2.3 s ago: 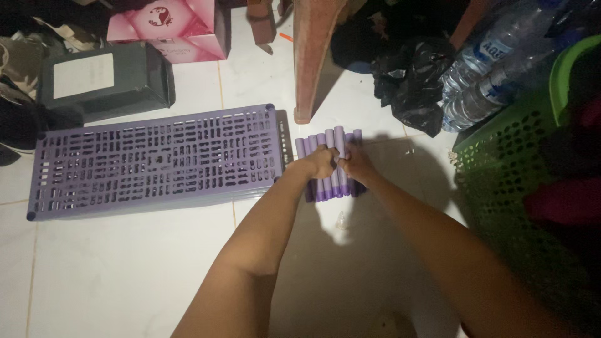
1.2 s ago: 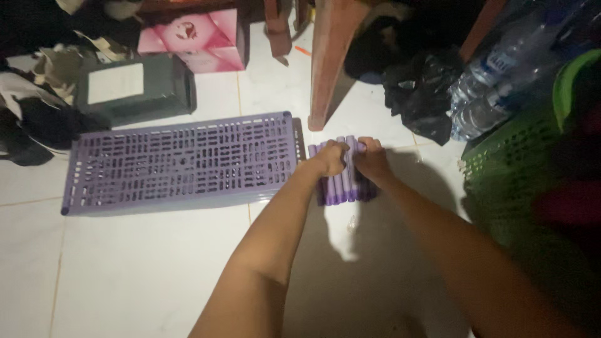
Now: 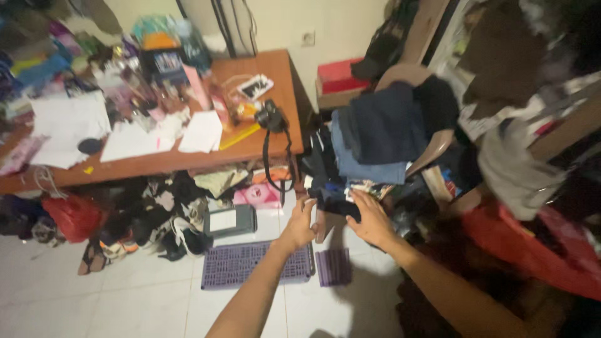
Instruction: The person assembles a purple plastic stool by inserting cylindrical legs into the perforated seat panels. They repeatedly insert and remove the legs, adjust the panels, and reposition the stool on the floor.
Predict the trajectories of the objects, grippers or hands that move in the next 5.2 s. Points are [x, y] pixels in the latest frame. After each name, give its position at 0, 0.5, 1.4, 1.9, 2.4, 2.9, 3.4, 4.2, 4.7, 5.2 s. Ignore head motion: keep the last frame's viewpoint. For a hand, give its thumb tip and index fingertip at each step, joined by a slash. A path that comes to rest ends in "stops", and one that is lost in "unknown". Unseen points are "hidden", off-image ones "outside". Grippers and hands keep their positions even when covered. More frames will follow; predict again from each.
left hand: [315, 227]/[315, 199] [364, 171]/[370, 129] [480, 111]/[513, 52] outside unknown
right hand: [349, 219]/[353, 191] [426, 162]/[445, 118] [598, 140]/outside outside unknown

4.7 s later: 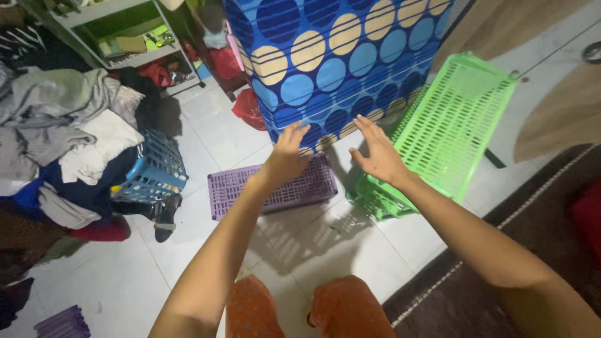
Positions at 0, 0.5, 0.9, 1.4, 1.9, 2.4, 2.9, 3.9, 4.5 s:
left hand: [308, 157]/[307, 125] [318, 180]/[321, 160] [320, 198]/[324, 184] [329, 202]/[334, 187] [339, 201]/[346, 188] [340, 199]/[345, 190] [341, 199]/[343, 189] [349, 199]/[347, 192] [348, 200]/[348, 194]
right hand: [351, 152]/[356, 119] [333, 175]/[341, 158] [336, 196]/[346, 179] [337, 202]/[344, 189] [345, 189]/[339, 186] [345, 189]/[340, 184] [343, 189]/[339, 184] [340, 199]/[344, 188] [339, 199]/[342, 187]

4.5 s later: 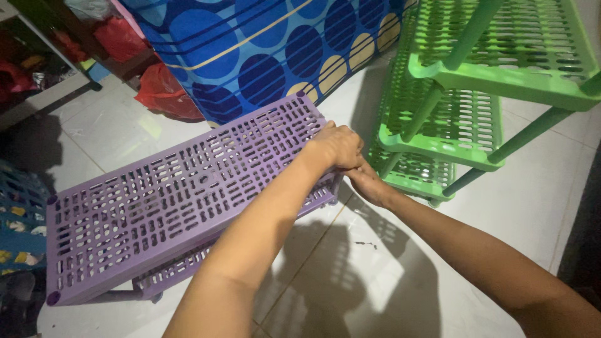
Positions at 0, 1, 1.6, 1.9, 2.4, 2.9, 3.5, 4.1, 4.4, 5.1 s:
purple perforated plastic rack: [204, 190] [201, 193] [187, 196] [190, 198] [190, 201] [189, 210] [218, 210] [242, 190] [256, 188] [261, 178]
left hand: [361, 163]/[356, 155] [369, 144]/[364, 148] [306, 89]/[294, 80] [317, 96]/[301, 81] [325, 106]/[303, 88] [318, 103]/[312, 102] [292, 108]/[291, 114] [198, 152]/[201, 151] [141, 182]/[147, 180] [59, 253]/[60, 227]
right hand: [340, 172]/[338, 151] [345, 177]/[333, 160] [327, 112]/[318, 109] [319, 110]/[311, 104] [316, 111]/[309, 105] [314, 110]/[306, 103] [316, 109]/[308, 107] [239, 140]/[238, 133] [193, 169]/[193, 159] [91, 324]/[46, 311]

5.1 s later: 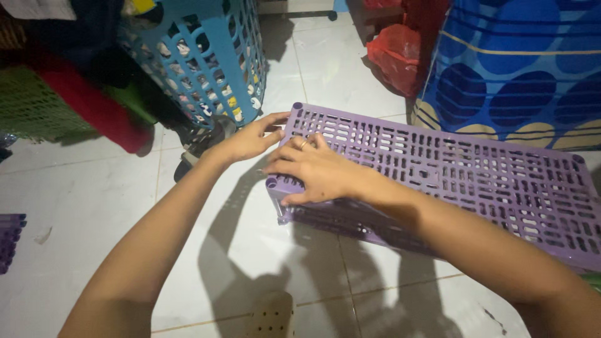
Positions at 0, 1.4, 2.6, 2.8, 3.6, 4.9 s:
purple perforated plastic rack: [423, 182] [437, 169] [440, 166] [439, 165] [438, 164] [421, 156]
left hand: [283, 134]/[293, 115] [284, 145]/[296, 159] [300, 161]/[297, 141] [301, 161]/[296, 142] [300, 156]/[294, 137] [314, 90]/[321, 101]
right hand: [288, 206]/[269, 173] [287, 171]/[286, 156] [312, 167]/[293, 141] [313, 167]/[293, 147] [308, 164]/[296, 144] [583, 155]/[561, 163]

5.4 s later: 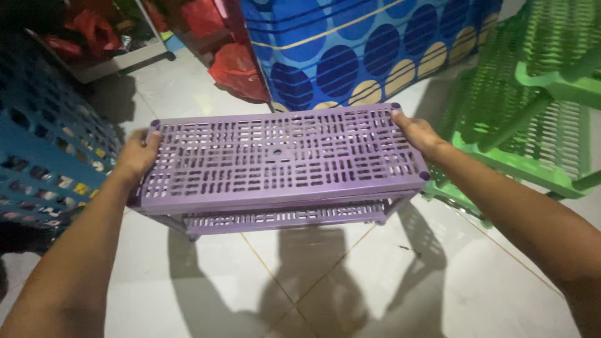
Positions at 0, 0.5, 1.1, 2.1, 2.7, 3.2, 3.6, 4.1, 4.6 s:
purple perforated plastic rack: [278, 161] [276, 161] [273, 162] [272, 160] [247, 168] [242, 175] [245, 184] stops
left hand: [158, 131]/[148, 130] [382, 180]/[392, 154] [410, 198]/[423, 178] [413, 208]/[420, 190] [402, 193]/[400, 176] [392, 159]/[370, 138] [397, 181]/[387, 155] [398, 181]/[389, 156] [403, 178]/[391, 159]
right hand: [394, 112]/[388, 131] [414, 130]/[391, 141] [408, 199]/[393, 191] [405, 205]/[390, 195] [373, 174]/[375, 148] [369, 172]/[365, 154] [369, 187]/[367, 171] [369, 190]/[367, 172] [368, 184]/[365, 172]

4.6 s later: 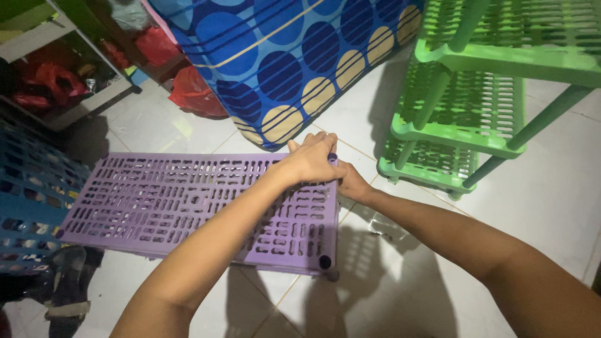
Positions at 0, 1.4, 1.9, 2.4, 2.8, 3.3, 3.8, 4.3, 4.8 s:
purple perforated plastic rack: [194, 205] [217, 197] [242, 186] [259, 179] [267, 206] [253, 208] [241, 211] [249, 199] [266, 180]
left hand: [342, 172]/[331, 155] [329, 150]/[322, 135] [122, 167]/[108, 159] [119, 188]/[137, 196] [130, 233]/[143, 232] [144, 212]/[142, 193] [115, 203]/[133, 192] [120, 179]/[138, 170] [162, 213]/[181, 219]
right hand: [323, 181]/[319, 170] [345, 127]/[328, 144] [362, 87]/[346, 120] [217, 118]/[230, 120] [136, 177]/[175, 184] [113, 196]/[143, 203] [114, 193]/[147, 200] [117, 173]/[149, 178] [145, 142]/[165, 140]

